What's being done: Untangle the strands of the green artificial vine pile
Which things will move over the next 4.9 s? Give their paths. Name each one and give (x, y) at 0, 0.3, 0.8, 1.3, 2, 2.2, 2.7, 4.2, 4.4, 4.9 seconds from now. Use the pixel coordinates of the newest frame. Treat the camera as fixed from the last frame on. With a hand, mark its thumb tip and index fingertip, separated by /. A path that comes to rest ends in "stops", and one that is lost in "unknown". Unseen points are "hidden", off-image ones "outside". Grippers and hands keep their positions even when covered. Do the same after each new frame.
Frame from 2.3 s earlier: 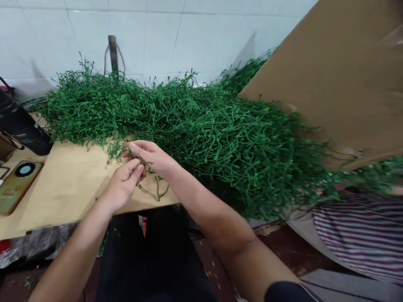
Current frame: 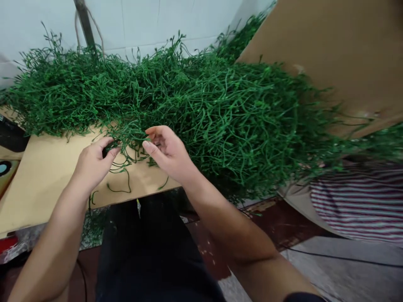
branched green vine sprig: (126, 140) (124, 141) (107, 135) (109, 136) (126, 138) (125, 135) (122, 134) (104, 137) (100, 137) (113, 142)
left hand: (119, 148)/(117, 142) (118, 148)/(117, 138) (106, 139)/(104, 136) (108, 141)/(106, 141) (119, 144)/(120, 136) (118, 135)/(120, 132) (115, 135)/(115, 134) (98, 132)/(100, 136) (92, 127)/(96, 129) (113, 133)/(116, 135)
right hand: (143, 144)/(146, 135) (140, 138)/(146, 124) (120, 251)/(118, 237) (163, 192)/(158, 188) (142, 148)/(137, 134) (136, 144)/(134, 129) (133, 129)/(137, 131) (147, 126)/(150, 142) (173, 115)/(172, 126) (120, 137)/(121, 130)

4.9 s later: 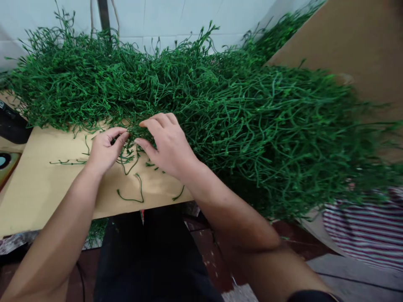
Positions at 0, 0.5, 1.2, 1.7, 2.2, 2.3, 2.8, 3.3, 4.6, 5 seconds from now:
branched green vine sprig: (126, 143) (126, 143) (107, 137) (121, 140) (123, 141) (122, 141) (102, 135) (115, 137) stops
left hand: (128, 134)/(130, 135) (126, 135)/(128, 137) (102, 126)/(104, 130) (121, 132)/(121, 135) (121, 133)/(122, 136) (122, 134)/(124, 137) (94, 119)/(95, 125) (115, 127)/(114, 131) (114, 122)/(112, 132) (120, 125)/(115, 137)
right hand: (137, 139)/(138, 131) (134, 137)/(132, 143) (157, 171)/(159, 178) (133, 137)/(135, 130) (132, 136)/(130, 139) (131, 140)/(128, 144) (164, 148)/(165, 155) (133, 129)/(132, 127) (120, 123)/(124, 133) (115, 116)/(124, 129)

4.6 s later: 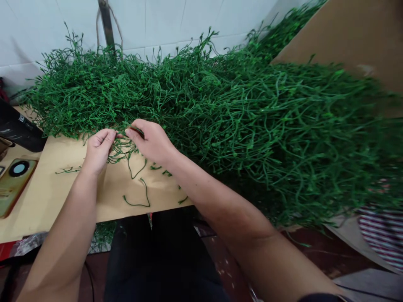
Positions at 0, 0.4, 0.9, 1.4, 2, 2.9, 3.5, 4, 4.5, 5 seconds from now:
branched green vine sprig: (119, 143) (121, 142) (123, 144) (90, 139) (117, 144) (124, 142) (118, 149) (124, 144) (132, 142) (134, 146)
left hand: (119, 130)/(118, 138) (125, 132)/(122, 143) (122, 136)/(123, 140) (82, 125)/(91, 133) (118, 141)/(118, 131) (125, 137)/(123, 138) (113, 132)/(114, 141) (127, 144)/(124, 145) (133, 139)/(131, 142) (138, 142)/(135, 146)
right hand: (125, 130)/(129, 139) (120, 125)/(129, 135) (141, 106)/(145, 127) (202, 87)/(198, 120) (121, 144)/(121, 138) (132, 136)/(137, 138) (128, 155)/(135, 161) (136, 145)/(147, 151) (138, 147)/(143, 149) (137, 149)/(142, 152)

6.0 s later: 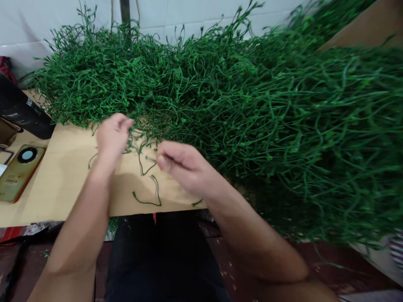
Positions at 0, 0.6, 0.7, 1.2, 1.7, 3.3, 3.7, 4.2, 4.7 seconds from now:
branched green vine sprig: (131, 134) (133, 132) (138, 133) (140, 137) (140, 133) (103, 133) (131, 136) (125, 135) (117, 128)
left hand: (126, 121)/(124, 127) (138, 119)/(132, 128) (142, 122)/(135, 131) (143, 126)/(139, 133) (140, 122)/(139, 129) (99, 105)/(99, 122) (135, 117)/(130, 128) (128, 113)/(124, 124) (123, 112)/(121, 120)
right hand: (156, 158)/(169, 171) (204, 124)/(210, 114) (173, 129)/(174, 118) (147, 142)/(151, 152) (152, 142)/(158, 154) (170, 147)/(173, 156) (145, 134)/(148, 129) (135, 152)/(136, 161) (182, 139)/(182, 141)

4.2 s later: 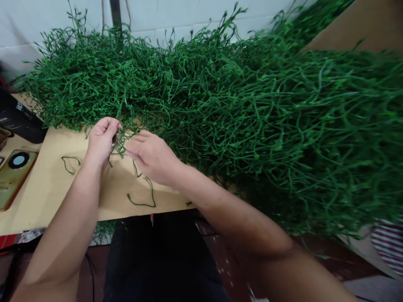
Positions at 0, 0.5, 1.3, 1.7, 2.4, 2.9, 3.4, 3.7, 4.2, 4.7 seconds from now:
branched green vine sprig: (118, 138) (110, 131) (127, 141) (85, 124) (125, 137) (144, 138) (134, 127) (124, 128) (124, 128) (117, 128)
left hand: (120, 116)/(117, 127) (116, 116)/(114, 124) (130, 127)/(128, 132) (94, 117)/(97, 125) (130, 118)/(135, 137) (155, 145)/(142, 150) (147, 136)/(132, 145) (138, 126)/(128, 133) (143, 125)/(135, 131) (128, 120)/(121, 129)
right hand: (128, 155)/(130, 164) (173, 141)/(174, 143) (133, 146)/(132, 152) (128, 196)/(126, 205) (152, 133)/(156, 143) (152, 125)/(168, 134) (167, 81)/(176, 97) (222, 62)/(232, 76) (141, 134)/(142, 141) (158, 134)/(157, 138)

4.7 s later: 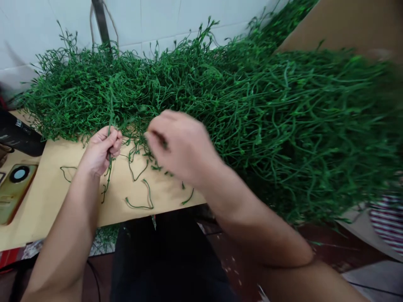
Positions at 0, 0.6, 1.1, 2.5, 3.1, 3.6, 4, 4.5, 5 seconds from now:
branched green vine sprig: (111, 137) (128, 142) (132, 143) (102, 141) outside (63, 276) hidden hidden hidden
long curved green vine strand: (147, 207) (147, 207) (147, 207) (147, 207) (152, 184) (159, 172) (136, 178) (152, 161) (159, 165)
left hand: (120, 129)/(114, 137) (139, 138)/(130, 149) (134, 145)/(123, 164) (78, 120)/(92, 131) outside (76, 255)/(76, 253) (51, 246)/(55, 244) (77, 175)/(74, 166) (155, 146)/(152, 134)
right hand: (148, 139)/(148, 143) (132, 146)/(136, 149) (127, 147)/(138, 152) (132, 163)/(134, 167) (152, 189)/(151, 185) (162, 177)/(160, 173) (137, 187)/(128, 170) (158, 173)/(154, 162) (158, 174)/(155, 164)

